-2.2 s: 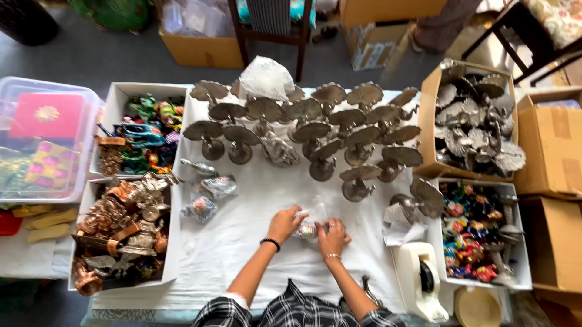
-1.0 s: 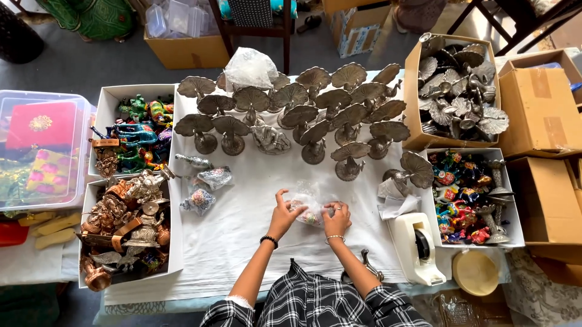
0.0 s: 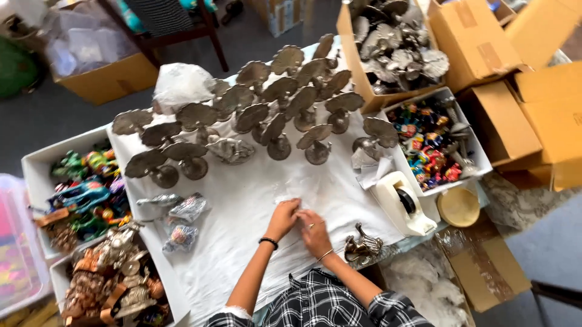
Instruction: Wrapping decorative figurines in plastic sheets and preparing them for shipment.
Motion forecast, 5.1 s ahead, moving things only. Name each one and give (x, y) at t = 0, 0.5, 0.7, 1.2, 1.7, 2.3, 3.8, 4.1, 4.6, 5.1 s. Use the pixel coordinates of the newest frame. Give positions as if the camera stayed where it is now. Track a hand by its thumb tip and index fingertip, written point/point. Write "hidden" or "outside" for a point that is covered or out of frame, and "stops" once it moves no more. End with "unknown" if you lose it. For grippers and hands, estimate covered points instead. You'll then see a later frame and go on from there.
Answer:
small colorful figurine: (294, 212) (287, 214) (285, 218) (297, 218) (300, 211) (291, 222) (281, 257) (277, 256) (268, 241) (291, 228)
clear plastic wrapping sheet: (293, 195) (288, 201) (287, 204) (295, 202) (296, 199) (287, 214) (279, 262) (277, 262) (269, 241) (288, 222)
left hand: (298, 211)/(299, 203) (279, 196)/(278, 181) (273, 196)/(262, 194) (293, 209)/(266, 200) (290, 215)/(289, 209) (283, 229)/(285, 221) (266, 263)/(274, 244) (261, 264)/(269, 247) (271, 244)/(274, 230) (277, 232)/(276, 222)
right hand: (306, 225)/(300, 213) (296, 236)/(295, 212) (294, 230)/(292, 213) (300, 207)/(321, 185) (308, 210)/(306, 204) (301, 220)/(293, 209) (299, 255)/(291, 251) (298, 259)/(294, 251) (279, 242)/(274, 220) (290, 226)/(289, 218)

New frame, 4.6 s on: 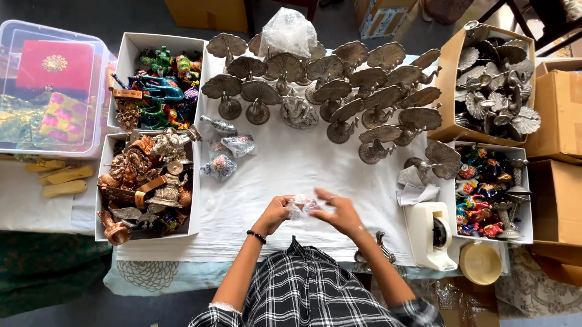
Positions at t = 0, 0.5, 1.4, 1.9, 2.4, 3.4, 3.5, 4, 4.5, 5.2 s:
small colorful figurine: (300, 206) (321, 206) (314, 194) (318, 191) (315, 195) (322, 197) (320, 200) (318, 208) (323, 210) (316, 208)
clear plastic wrapping sheet: (301, 207) (321, 200) (314, 193) (317, 190) (315, 195) (323, 196) (321, 198) (320, 206) (322, 211) (316, 210)
left hand: (298, 211)/(305, 201) (309, 203)/(309, 195) (312, 191)/(310, 192) (313, 191)/(307, 186) (299, 195)/(310, 195) (319, 206)/(320, 194) (321, 215)/(318, 207) (318, 221)/(320, 214) (322, 215)/(323, 210) (318, 211)/(322, 206)
right hand: (314, 210)/(317, 189) (319, 205)/(320, 198) (323, 189)/(329, 184) (323, 192)/(328, 191) (333, 199)/(323, 195) (318, 209)/(321, 179) (317, 199)/(312, 186) (315, 209)/(306, 195) (319, 211)/(311, 199) (319, 207)/(310, 194)

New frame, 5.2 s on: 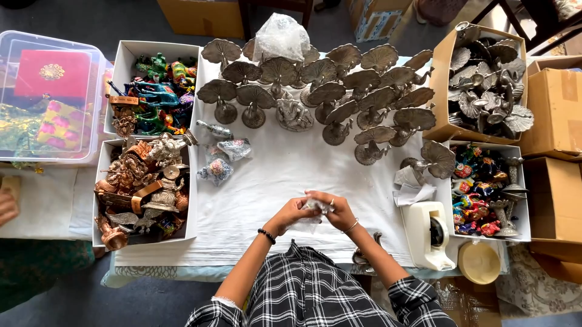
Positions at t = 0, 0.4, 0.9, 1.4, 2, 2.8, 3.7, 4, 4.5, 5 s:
small colorful figurine: (315, 208) (309, 215) (311, 204) (312, 204) (311, 204) (310, 203) (317, 197) (323, 192) (326, 191) (358, 177)
clear plastic wrapping sheet: (315, 210) (310, 215) (312, 201) (313, 201) (313, 201) (311, 203) (315, 197) (319, 189) (320, 204) (336, 203)
left hand: (317, 212)/(321, 206) (305, 196)/(321, 196) (311, 185)/(318, 181) (313, 191)/(312, 184) (313, 193)/(319, 195) (321, 216)/(314, 191) (317, 206)/(311, 184) (297, 195)/(301, 191) (313, 241)/(322, 236) (323, 225)/(312, 207)
right hand: (318, 207)/(309, 194) (319, 239)/(306, 193) (313, 220)/(312, 207) (318, 203)/(317, 195) (319, 208)/(317, 203) (319, 202)/(320, 198) (332, 193)/(330, 190) (343, 192)/(341, 197) (327, 202)/(328, 186) (363, 176)/(359, 182)

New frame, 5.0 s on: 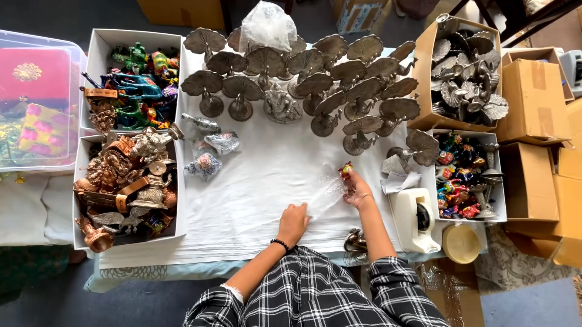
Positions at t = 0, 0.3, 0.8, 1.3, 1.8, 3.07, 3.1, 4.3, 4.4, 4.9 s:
small colorful figurine: (346, 170) (356, 157) (331, 183) (337, 178) (337, 178) (337, 178) (337, 178) (337, 178) (337, 178) (342, 177)
clear plastic wrapping sheet: (325, 196) (293, 191) (264, 185) (258, 190) (239, 187) (277, 201) (279, 202) (299, 187) (302, 188) (285, 188)
left hand: (312, 218)/(301, 201) (295, 215)/(303, 204) (291, 218)/(302, 208) (266, 239)/(258, 200) (236, 202)/(244, 202) (264, 206)/(265, 206) (265, 202)/(268, 203) (295, 192)/(289, 179) (296, 192)/(290, 179) (301, 195)/(299, 180)
right hand: (349, 169)/(345, 175) (352, 168)/(351, 168) (321, 185)/(329, 172) (291, 207)/(282, 200) (263, 189)/(262, 187) (287, 206)/(287, 199) (288, 205)/(288, 199) (314, 174)/(319, 168) (316, 176)/(318, 169) (341, 187)/(339, 174)

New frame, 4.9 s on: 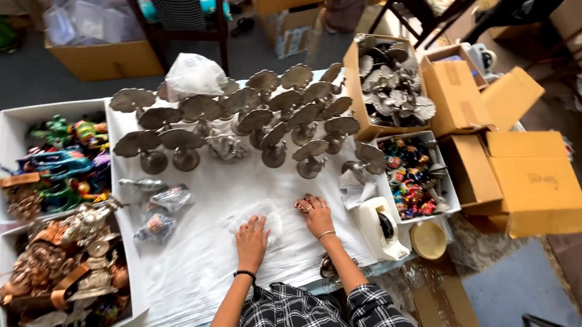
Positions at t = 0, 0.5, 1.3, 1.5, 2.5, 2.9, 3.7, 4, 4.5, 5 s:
small colorful figurine: (304, 204) (273, 213) (262, 224) (260, 222) (261, 223) (261, 224) (258, 218) (258, 219) stops
left hand: (268, 232)/(263, 217) (266, 234)/(254, 218) (264, 239)/(244, 217) (255, 234)/(240, 221) (265, 225)/(259, 219) (259, 228)/(259, 216) (270, 235)/(258, 231) (276, 238)/(259, 231) (264, 240)/(263, 235) (242, 218)/(231, 208)
right hand: (306, 213)/(302, 201) (266, 217)/(271, 213) (254, 229)/(261, 216) (266, 212)/(270, 205) (265, 219)/(264, 212) (264, 218)/(266, 214) (258, 228)/(251, 216) (260, 228)/(253, 216) (259, 229)/(251, 216) (261, 206)/(250, 192)

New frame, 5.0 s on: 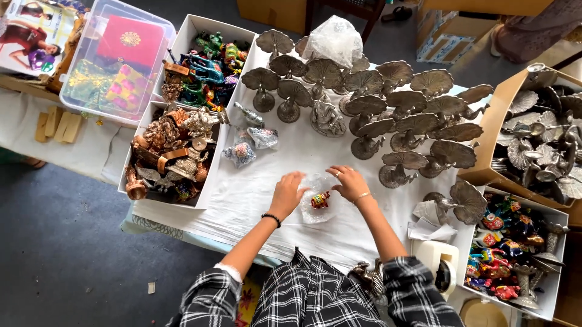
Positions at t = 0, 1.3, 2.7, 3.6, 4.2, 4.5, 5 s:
clear plastic wrapping sheet: (317, 197) (325, 201) (319, 209) (319, 202) (324, 199) (328, 200) (325, 204)
left hand: (309, 189)/(305, 175) (312, 206)/(319, 202) (311, 208)/(323, 201) (316, 199)/(318, 195) (308, 198)/(323, 198) (313, 197)/(327, 198) (315, 205)/(327, 201)
right hand: (330, 188)/(327, 171) (334, 192)/(333, 174) (326, 226)/(321, 214) (324, 198)/(326, 194) (355, 216)/(357, 208) (464, 310)/(468, 307) (448, 317)/(457, 310)

